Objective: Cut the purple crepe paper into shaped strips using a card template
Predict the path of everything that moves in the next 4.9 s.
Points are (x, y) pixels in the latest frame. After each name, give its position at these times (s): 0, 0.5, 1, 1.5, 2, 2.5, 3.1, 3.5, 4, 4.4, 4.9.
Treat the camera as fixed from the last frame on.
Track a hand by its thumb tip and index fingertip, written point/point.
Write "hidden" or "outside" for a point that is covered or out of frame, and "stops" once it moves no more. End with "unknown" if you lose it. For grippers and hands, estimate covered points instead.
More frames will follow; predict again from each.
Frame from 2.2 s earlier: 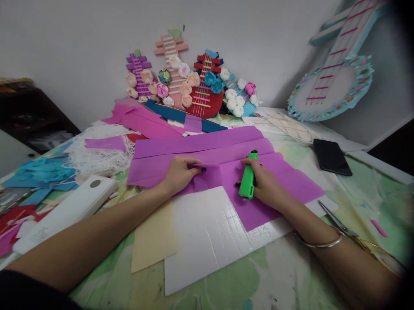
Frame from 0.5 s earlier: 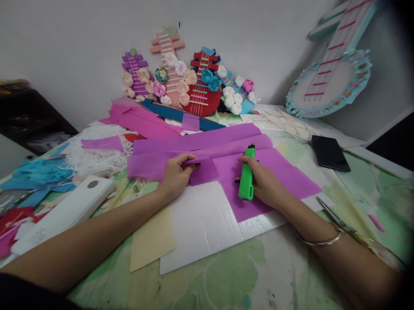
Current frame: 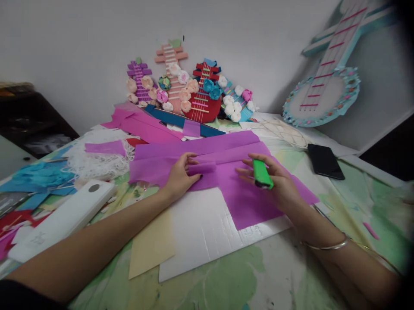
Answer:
green utility knife: (262, 174) (258, 167) (264, 169) (249, 170) (257, 171) (270, 170) (254, 171) (255, 174) (257, 177) (256, 177) (251, 178)
left hand: (201, 175)/(199, 157) (191, 164)/(194, 156) (201, 184)/(204, 188) (203, 189)/(217, 187) (202, 189)/(216, 187) (205, 189)/(215, 187) (203, 183)/(219, 185) (197, 186)/(205, 183) (194, 175)/(206, 175) (194, 176)/(207, 176) (191, 175)/(210, 177)
right hand: (257, 179)/(251, 157) (257, 171)/(266, 142) (257, 164)/(254, 165) (252, 179)/(248, 165) (257, 160)/(253, 171) (272, 155)/(259, 178) (260, 182)/(257, 177) (267, 182)/(259, 175) (272, 182)/(259, 175) (272, 182)/(256, 175) (266, 181)/(248, 174)

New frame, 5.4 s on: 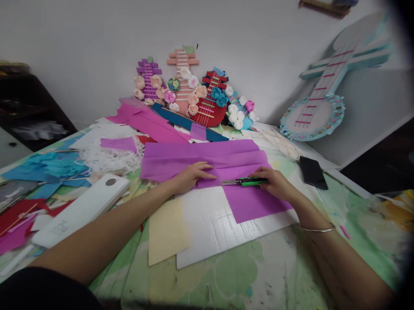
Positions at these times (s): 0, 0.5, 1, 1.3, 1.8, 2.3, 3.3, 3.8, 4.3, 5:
green utility knife: (249, 182) (243, 182) (247, 186) (250, 188) (248, 185) (244, 187) (238, 186) (242, 189) (239, 190) (239, 188)
right hand: (262, 184)/(246, 179) (258, 183)/(240, 175) (265, 188)/(244, 180) (271, 191)/(249, 183) (266, 189)/(245, 180) (258, 189)/(239, 181) (256, 188)/(236, 180) (262, 191)/(240, 183) stops

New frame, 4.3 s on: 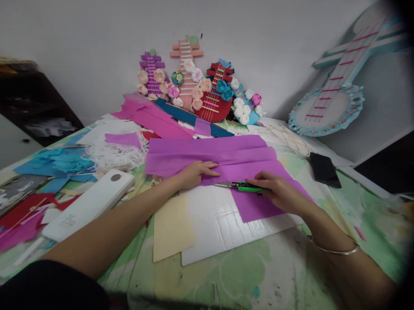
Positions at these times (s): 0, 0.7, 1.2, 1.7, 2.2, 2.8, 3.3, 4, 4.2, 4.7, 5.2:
green utility knife: (246, 187) (245, 186) (238, 184) (242, 186) (237, 186) (239, 189) (236, 189) (276, 181) (285, 187) stops
gold-handled scissors: hidden hidden hidden hidden hidden hidden hidden hidden (346, 247) (342, 243) (381, 223)
small purple crepe paper piece: (214, 178) (215, 178) (214, 178) (214, 178) (213, 178) (213, 179) (213, 179) (214, 173) (215, 174) (216, 172) (212, 167)
left hand: (201, 173)/(220, 174) (203, 171)/(219, 172) (203, 171)/(219, 173) (204, 171)/(218, 174) (208, 173)/(218, 168) (207, 173)/(218, 172) (207, 173)/(217, 171) (213, 179)/(218, 165) (214, 184)/(218, 167) (208, 180)/(217, 174) (211, 166)/(213, 163)
right hand: (267, 190)/(243, 181) (267, 190)/(244, 179) (258, 187)/(237, 177) (265, 190)/(242, 180) (259, 188)/(239, 179) (262, 191)/(240, 183) (259, 193)/(238, 183) (276, 181)/(267, 171) (301, 176)/(295, 176) (362, 261)/(345, 246) (352, 219)/(350, 216)

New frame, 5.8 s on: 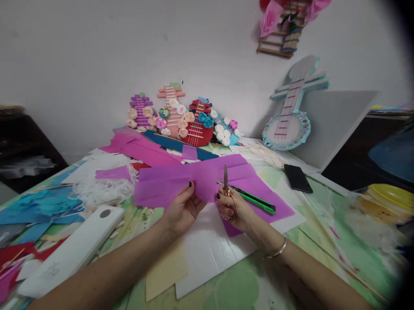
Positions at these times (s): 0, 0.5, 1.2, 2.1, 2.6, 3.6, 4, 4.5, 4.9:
gold-handled scissors: (227, 191) (228, 200) (226, 195) (221, 202) (221, 201) (223, 199) (225, 197) (221, 201) (221, 201)
small purple crepe paper piece: (204, 183) (201, 195) (196, 214) (195, 216) (194, 216) (193, 215) (195, 211) (196, 217) (196, 216)
right hand: (215, 196)/(225, 193) (216, 218)/(225, 203) (217, 205)/(223, 199) (216, 211)/(219, 192) (216, 211)/(220, 195) (220, 207)/(224, 195) (216, 209)/(226, 197) stops

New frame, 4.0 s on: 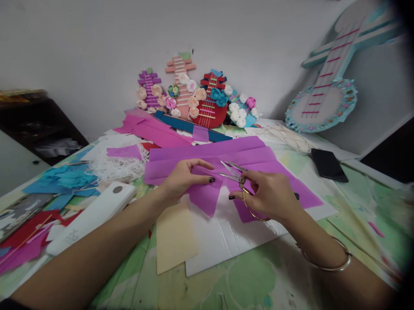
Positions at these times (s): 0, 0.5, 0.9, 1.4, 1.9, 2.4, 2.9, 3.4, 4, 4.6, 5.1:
gold-handled scissors: (241, 181) (236, 184) (236, 184) (237, 184) (238, 184) (240, 183) (238, 185) (236, 186) stops
small purple crepe paper piece: (206, 194) (208, 200) (208, 199) (207, 199) (207, 198) (207, 196) (208, 195) (212, 200) (212, 200) (211, 197) (213, 201)
left hand: (215, 181)/(214, 169) (217, 184)/(218, 168) (217, 184)/(219, 167) (217, 184)/(218, 169) (217, 181)/(218, 169) (217, 181)/(218, 168) (215, 180)/(217, 165) (218, 185)/(222, 169) stops
right hand: (230, 193)/(241, 181) (229, 196)/(238, 184) (231, 194)/(239, 184) (234, 192)/(241, 185) (234, 192)/(243, 186) (232, 192)/(245, 187) (231, 195)/(243, 189) (230, 196)/(242, 191) stops

